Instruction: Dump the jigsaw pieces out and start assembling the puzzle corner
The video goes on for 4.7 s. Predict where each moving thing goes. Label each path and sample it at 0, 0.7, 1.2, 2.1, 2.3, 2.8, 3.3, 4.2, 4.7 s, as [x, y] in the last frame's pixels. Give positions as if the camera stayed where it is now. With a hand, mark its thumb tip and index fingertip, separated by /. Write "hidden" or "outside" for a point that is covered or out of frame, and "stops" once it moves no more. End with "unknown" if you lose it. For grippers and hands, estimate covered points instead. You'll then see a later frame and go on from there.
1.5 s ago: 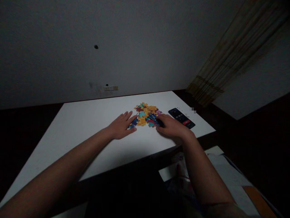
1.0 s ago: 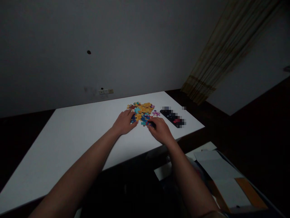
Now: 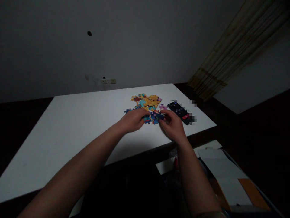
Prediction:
left hand: [144, 120]/[152, 115] [147, 121]/[152, 116] [150, 124]/[156, 119] [141, 113]/[145, 111] [133, 106]/[135, 104] [127, 107]/[132, 105] [143, 116]/[145, 107] [146, 120]/[152, 115] [147, 122]/[156, 120]
right hand: [162, 121]/[160, 112] [164, 116]/[162, 112] [170, 118]/[165, 116] [169, 118]/[163, 115] [168, 118]/[162, 116] [146, 104]/[144, 105] unknown

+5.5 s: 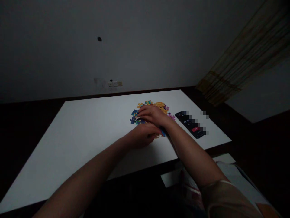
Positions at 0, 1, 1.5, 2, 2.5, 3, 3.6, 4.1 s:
pile of colorful jigsaw pieces: [151, 115] [147, 117] [153, 119] [148, 120] stops
left hand: [156, 136]/[163, 136] [160, 139]/[165, 141] [145, 125]/[150, 127] unknown
right hand: [144, 117]/[138, 117] [152, 122]/[147, 115] unknown

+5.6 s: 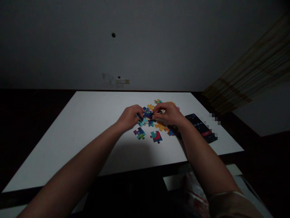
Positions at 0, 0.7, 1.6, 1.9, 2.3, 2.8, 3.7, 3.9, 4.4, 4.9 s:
pile of colorful jigsaw pieces: [155, 120] [156, 118] [158, 117] [158, 117] [159, 117] [160, 117] [157, 118] [158, 118] [155, 121] [157, 121]
left hand: [140, 117]/[144, 118] [138, 116]/[139, 119] [139, 117]/[141, 120] [138, 117]/[141, 120] [138, 118]/[147, 119] [153, 108]/[154, 105] [152, 106]/[155, 104] [151, 106]/[155, 100] [151, 114]/[153, 106] [151, 117]/[153, 110]
right hand: [154, 117]/[155, 113] [164, 119]/[163, 118] [165, 130]/[161, 124] [165, 130]/[162, 124] [166, 134]/[159, 125] [166, 124]/[166, 121] [174, 101]/[174, 100] [170, 100]/[169, 100] [155, 112]/[155, 115] [161, 112]/[162, 110]

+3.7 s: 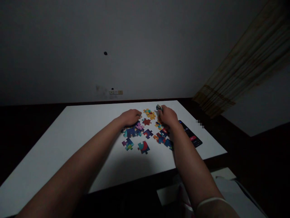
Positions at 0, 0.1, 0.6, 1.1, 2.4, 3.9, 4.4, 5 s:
pile of colorful jigsaw pieces: [145, 128] [145, 128] [141, 131] [143, 131] [143, 130] [141, 132] stops
left hand: [139, 117]/[142, 114] [137, 117]/[141, 111] [137, 125]/[139, 117] [137, 128]/[139, 121] [135, 124]/[138, 121] [131, 118]/[132, 116] stops
right hand: [159, 111]/[160, 110] [155, 110]/[155, 110] [140, 123]/[141, 126] [146, 123]/[148, 120] [151, 113]/[152, 109] [143, 119]/[143, 118] [144, 114]/[144, 108] [146, 124]/[142, 120]

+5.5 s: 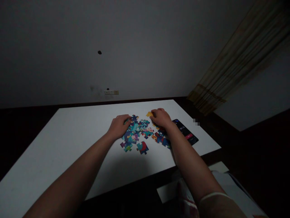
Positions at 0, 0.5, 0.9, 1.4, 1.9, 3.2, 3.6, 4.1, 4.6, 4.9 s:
pile of colorful jigsaw pieces: [141, 131] [142, 132] [144, 131] [144, 131] [141, 131] [144, 131] [148, 131] stops
left hand: [131, 121]/[133, 117] [133, 124]/[135, 117] [134, 127]/[137, 119] [134, 128]/[137, 120] [132, 124]/[135, 117] [137, 130]/[141, 126] [141, 133]/[146, 124] [143, 142]/[147, 137] [145, 142]/[151, 134] [145, 143]/[152, 131]
right hand: [152, 118]/[152, 112] [152, 119]/[149, 119] [164, 126]/[156, 119] [160, 119]/[156, 120] [148, 119]/[148, 121] [157, 109]/[155, 115] [163, 122]/[156, 120] [160, 117]/[158, 112] [158, 118]/[156, 115] [158, 119]/[156, 112]

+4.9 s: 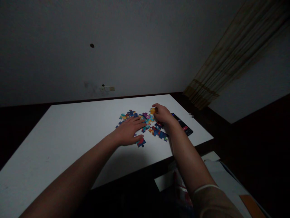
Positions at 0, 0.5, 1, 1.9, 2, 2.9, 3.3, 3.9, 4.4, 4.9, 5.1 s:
left hand: [142, 137]/[149, 125] [142, 133]/[147, 123] [142, 133]/[147, 123] [134, 125]/[139, 119] [133, 124]/[137, 117] [131, 121]/[134, 114] [130, 121]/[133, 114] [138, 129]/[145, 120] [143, 132]/[147, 123] stops
right hand: [155, 113]/[152, 107] [156, 115]/[152, 114] [154, 114]/[152, 112] [154, 120]/[152, 116] [153, 120]/[152, 115] [152, 125]/[149, 119] [152, 125]/[150, 120] [152, 124]/[151, 120] [163, 109]/[157, 108] [160, 113]/[156, 112] [166, 108]/[162, 106]

